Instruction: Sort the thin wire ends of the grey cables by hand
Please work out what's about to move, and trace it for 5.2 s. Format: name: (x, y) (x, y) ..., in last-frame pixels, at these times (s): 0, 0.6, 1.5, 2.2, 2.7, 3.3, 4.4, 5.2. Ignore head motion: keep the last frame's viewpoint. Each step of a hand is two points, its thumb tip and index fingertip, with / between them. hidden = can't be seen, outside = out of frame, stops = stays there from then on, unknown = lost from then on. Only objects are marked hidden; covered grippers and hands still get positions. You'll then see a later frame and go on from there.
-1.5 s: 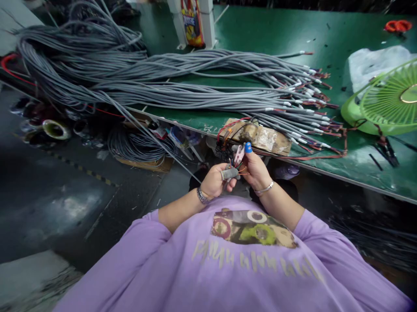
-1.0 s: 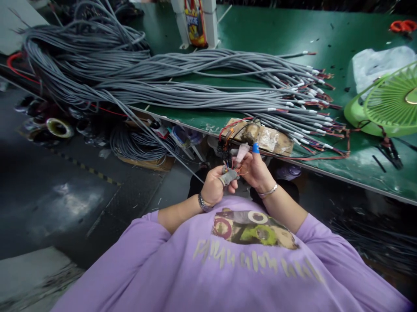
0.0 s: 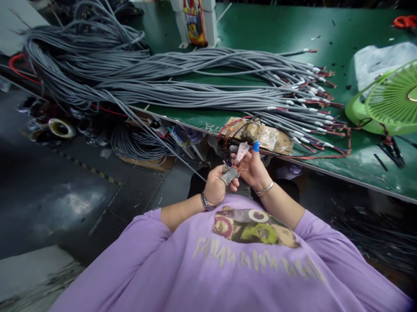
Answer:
right hand: (255, 140)/(238, 151) (249, 145)/(244, 156) (236, 169)/(236, 167) (236, 169)/(237, 169) (237, 169)/(238, 170) (233, 167)/(235, 168) (241, 161)/(244, 164) (250, 140)/(238, 149)

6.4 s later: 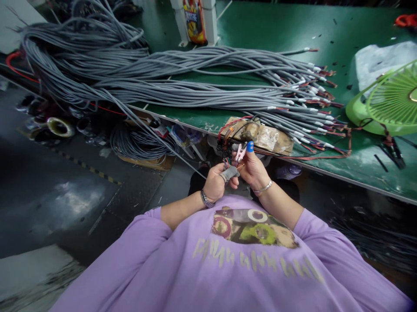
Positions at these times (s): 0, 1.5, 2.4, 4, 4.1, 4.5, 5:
single grey cable: (164, 143) (164, 143) (151, 122) hidden hidden hidden hidden
small bunch of grey cables: hidden hidden hidden (152, 41) (153, 47) (164, 119) (157, 146)
left hand: (238, 168)/(235, 173) (232, 172)/(230, 174) (212, 133)/(214, 128) (196, 29)/(187, 26) unknown
right hand: (250, 138)/(239, 150) (252, 139)/(239, 150) (314, 133)/(308, 151) (302, 135)/(294, 146) (302, 135)/(294, 146) (303, 136)/(304, 149) unknown

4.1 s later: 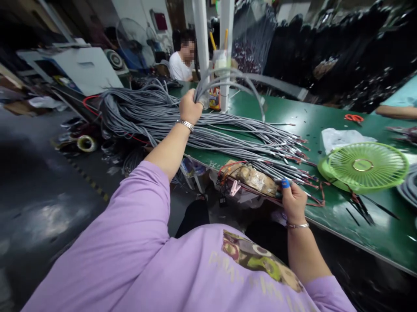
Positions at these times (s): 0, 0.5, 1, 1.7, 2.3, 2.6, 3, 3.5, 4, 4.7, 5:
small bunch of grey cables: (188, 115) (182, 154) (174, 172) (167, 168) (161, 169) (164, 173) (168, 170) (164, 171) (167, 173) (176, 168) (178, 167)

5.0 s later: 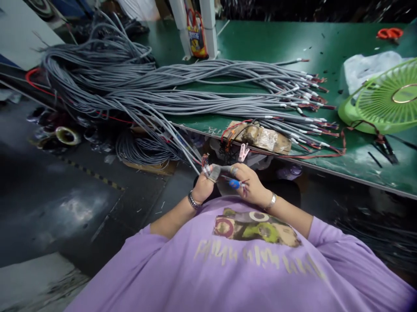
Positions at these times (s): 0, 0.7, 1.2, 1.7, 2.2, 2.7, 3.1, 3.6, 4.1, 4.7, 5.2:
small bunch of grey cables: (171, 139) (175, 145) (175, 144) (178, 142) (176, 141) (180, 145) stops
left hand: (221, 169)/(226, 174) (233, 176)/(226, 185) (233, 173)/(226, 182) (239, 181)/(228, 185) (230, 168)/(224, 177) (237, 183)/(226, 188) (232, 174)/(225, 180) (234, 177)/(226, 184) (237, 183)/(226, 188) (233, 176)/(225, 183) (233, 179)/(224, 184)
right hand: (231, 183)/(222, 174) (238, 173)/(231, 175) (232, 170)/(232, 172) (231, 170)/(236, 174) (234, 175)/(235, 174) (228, 174)/(228, 172) (241, 167)/(238, 169) (230, 172)/(232, 172) (242, 160)/(246, 164) (229, 172)/(232, 172) (238, 165)/(235, 167)

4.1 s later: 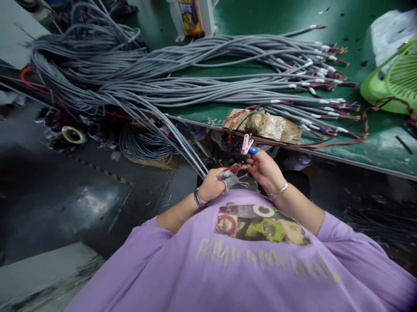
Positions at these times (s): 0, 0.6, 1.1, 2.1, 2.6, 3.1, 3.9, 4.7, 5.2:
left hand: (240, 177)/(230, 183) (236, 171)/(228, 178) (237, 174)/(227, 179) (232, 168)/(226, 175) (236, 168)/(230, 174) (249, 159)/(239, 168) (246, 168)/(236, 177) (246, 162)/(238, 171) (246, 165)/(238, 173)
right hand: (245, 152)/(250, 156) (232, 167)/(235, 166) (242, 158)/(238, 160) (235, 169)/(240, 170) (254, 140)/(247, 152) (258, 132)/(239, 146) (258, 131)/(242, 143) stops

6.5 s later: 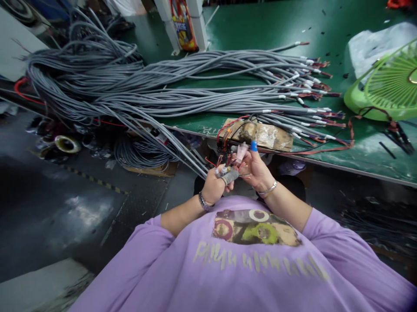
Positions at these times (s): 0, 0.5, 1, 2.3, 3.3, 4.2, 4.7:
left hand: (240, 172)/(232, 181) (236, 167)/(232, 175) (236, 168)/(233, 175) (236, 169)/(232, 176) (234, 169)/(231, 176) (232, 169)/(230, 175) (231, 175)/(231, 174)

